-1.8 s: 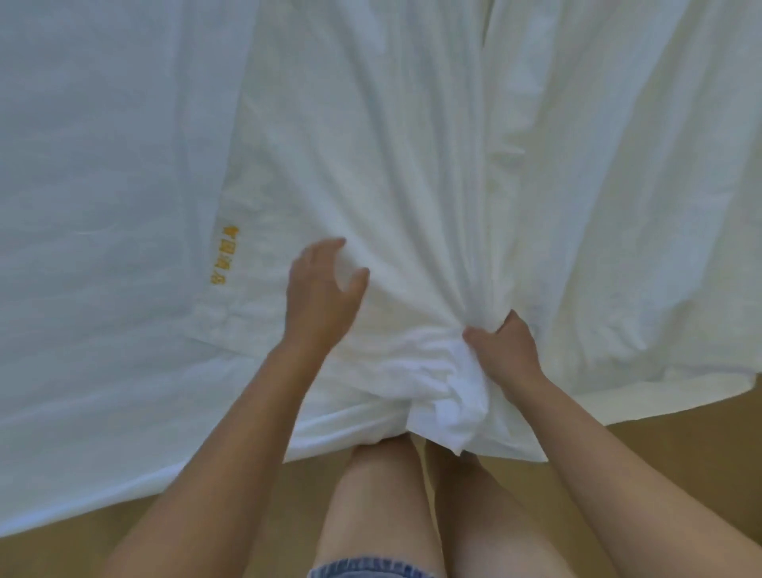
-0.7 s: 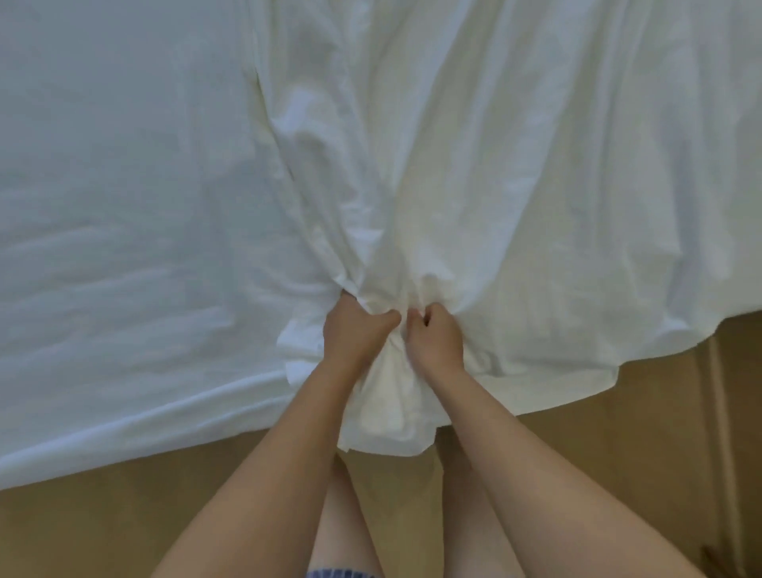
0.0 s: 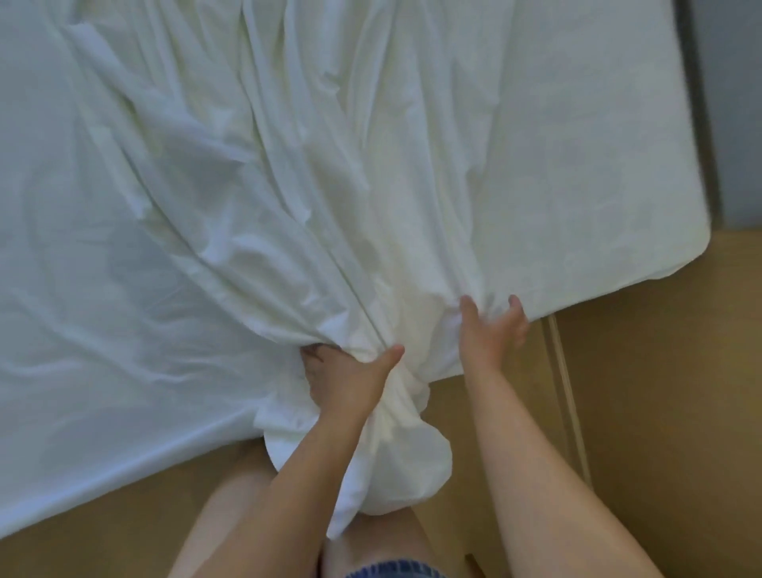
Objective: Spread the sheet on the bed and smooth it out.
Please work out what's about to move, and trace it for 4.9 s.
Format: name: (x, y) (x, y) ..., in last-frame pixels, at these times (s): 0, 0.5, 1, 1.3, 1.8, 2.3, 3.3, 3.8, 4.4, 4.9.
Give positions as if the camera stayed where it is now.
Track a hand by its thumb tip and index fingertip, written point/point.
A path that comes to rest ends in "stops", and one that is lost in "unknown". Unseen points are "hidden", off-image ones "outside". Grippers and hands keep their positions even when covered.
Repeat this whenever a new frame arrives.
white sheet with gold lettering: (327, 191) (281, 154) (257, 127) (232, 116) (216, 62) (386, 114) (600, 166) (498, 212) (439, 232) (494, 200)
left hand: (403, 342)/(311, 332) (264, 205)/(269, 205) (304, 197)/(271, 218) (146, 106)/(162, 107) (247, 132)/(252, 164) (513, 277)/(469, 281) (677, 269)/(653, 259) (399, 339)/(327, 326) (400, 336)/(388, 331) (461, 292)/(389, 282)
right hand: (460, 297)/(501, 296) (370, 259)/(377, 241) (273, 238)/(287, 248) (288, 175)/(301, 202) (224, 196)/(281, 190) (505, 313)/(507, 278) (719, 270)/(741, 248) (441, 342)/(444, 292) (400, 315)/(415, 267) (449, 276)/(449, 275)

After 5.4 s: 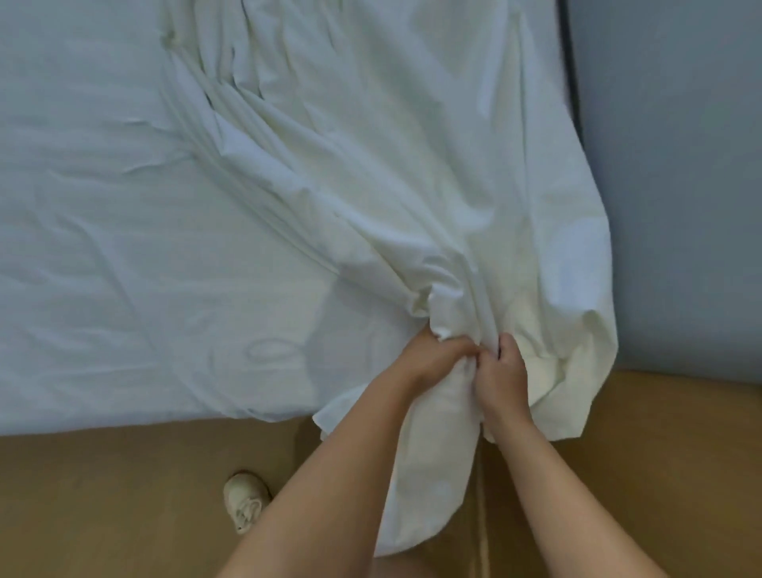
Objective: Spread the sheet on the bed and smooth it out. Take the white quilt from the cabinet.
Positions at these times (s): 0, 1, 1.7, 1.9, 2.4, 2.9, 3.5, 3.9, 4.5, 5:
white sheet with gold lettering: (435, 191) (543, 266) hidden hidden hidden hidden hidden hidden hidden hidden
left hand: (484, 346)/(474, 332) (292, 485)/(283, 494) outside outside outside unknown
right hand: (481, 340)/(478, 337) (443, 405)/(472, 360) outside outside outside unknown

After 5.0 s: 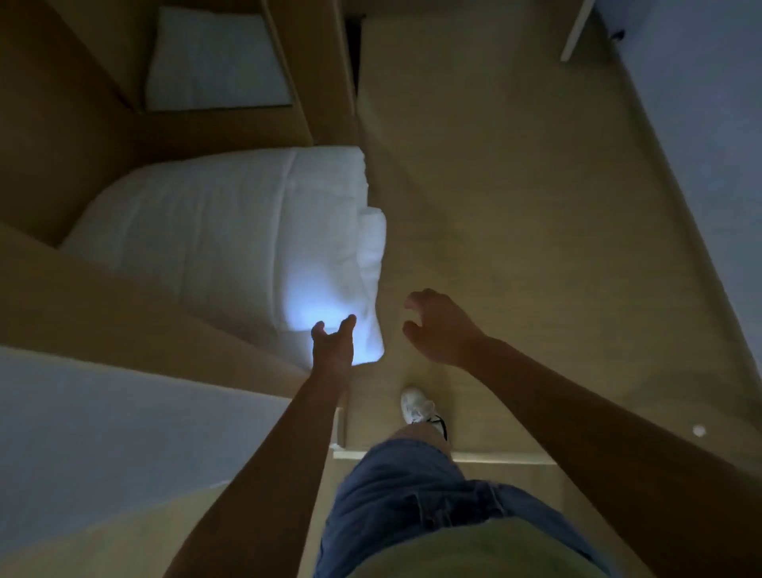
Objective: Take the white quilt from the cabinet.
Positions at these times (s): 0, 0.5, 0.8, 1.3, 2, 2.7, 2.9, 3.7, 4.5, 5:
white padded quilt: (244, 238) (244, 238) (251, 236) (257, 273) (253, 239) (269, 252) (268, 266) (325, 198) (585, 456) outside
left hand: (351, 317)/(324, 323) (239, 245)/(215, 294) (226, 295)/(221, 352) (235, 312)/(233, 357) (230, 279)/(225, 288) (228, 221)/(223, 265) (215, 237)/(237, 292) (298, 134)/(329, 154) (760, 487)/(749, 462) outside
right hand: (407, 319)/(405, 297) (273, 237)/(252, 210) (237, 285)/(213, 252) (257, 315)/(231, 288) (238, 261)/(212, 241) (245, 207)/(245, 175) (238, 215)/(246, 193) (319, 106)/(326, 104) (629, 421)/(628, 406) outside

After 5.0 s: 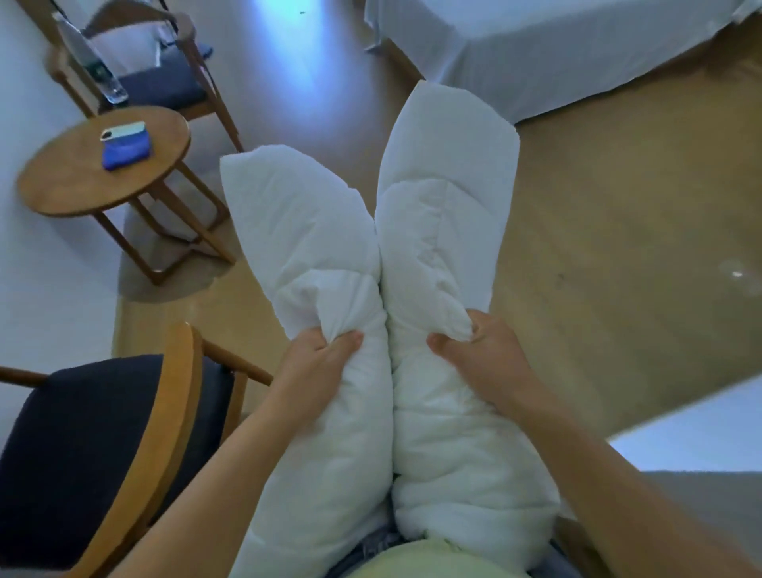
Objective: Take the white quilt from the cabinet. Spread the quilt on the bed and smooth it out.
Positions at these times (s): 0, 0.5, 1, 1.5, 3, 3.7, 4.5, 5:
white padded quilt: (391, 334) (442, 178) (515, 80) outside outside outside outside outside
left hand: (358, 327)/(365, 342) (433, 100)/(436, 122) outside outside outside outside outside outside
right hand: (427, 333)/(432, 323) (482, 100)/(488, 97) outside outside outside outside outside outside

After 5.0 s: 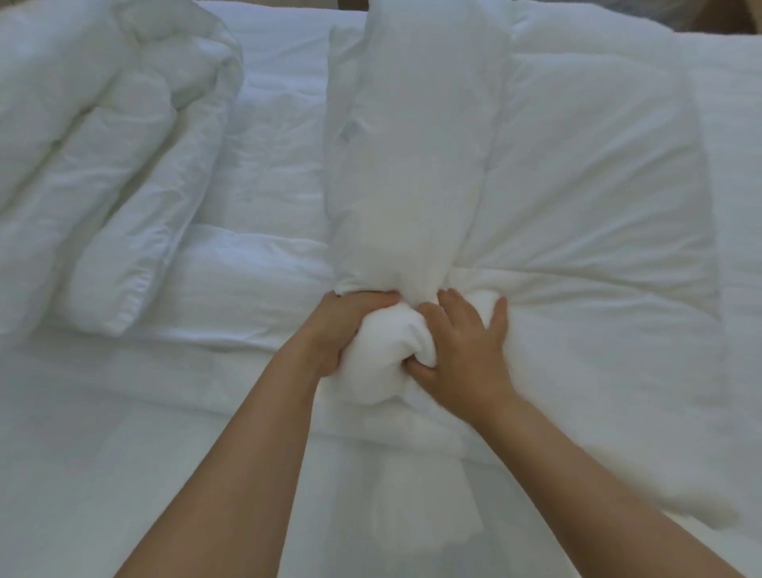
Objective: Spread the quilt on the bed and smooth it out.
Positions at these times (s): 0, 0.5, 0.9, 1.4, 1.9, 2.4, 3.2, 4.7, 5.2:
white padded quilt: (369, 209) (641, 221) (695, 287) (695, 287) (695, 287) (695, 287) (695, 287) (240, 249) (315, 281)
left hand: (397, 296)/(389, 294) outside outside outside unknown
right hand: (402, 355)/(420, 308) outside outside outside unknown

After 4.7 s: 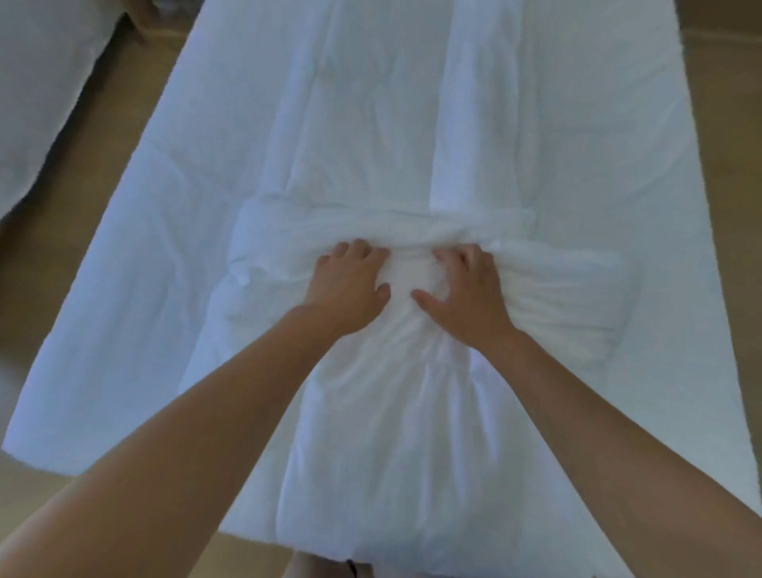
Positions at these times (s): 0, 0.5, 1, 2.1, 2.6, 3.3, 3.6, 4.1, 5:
white padded quilt: (399, 280) (395, 261) (391, 334) (348, 448) (347, 419) (166, 355) (166, 355) (186, 397) (521, 349)
left hand: (391, 278)/(385, 238) (407, 277)/(389, 220) (400, 337)/(360, 328) outside outside outside (83, 550)/(105, 521) (259, 554)/(282, 507) outside
right hand: (413, 293)/(442, 254) (411, 281)/(444, 229) (392, 338)/(430, 333) outside outside outside/(36, 500) (186, 480)/(238, 464) (345, 567)/(335, 552) outside

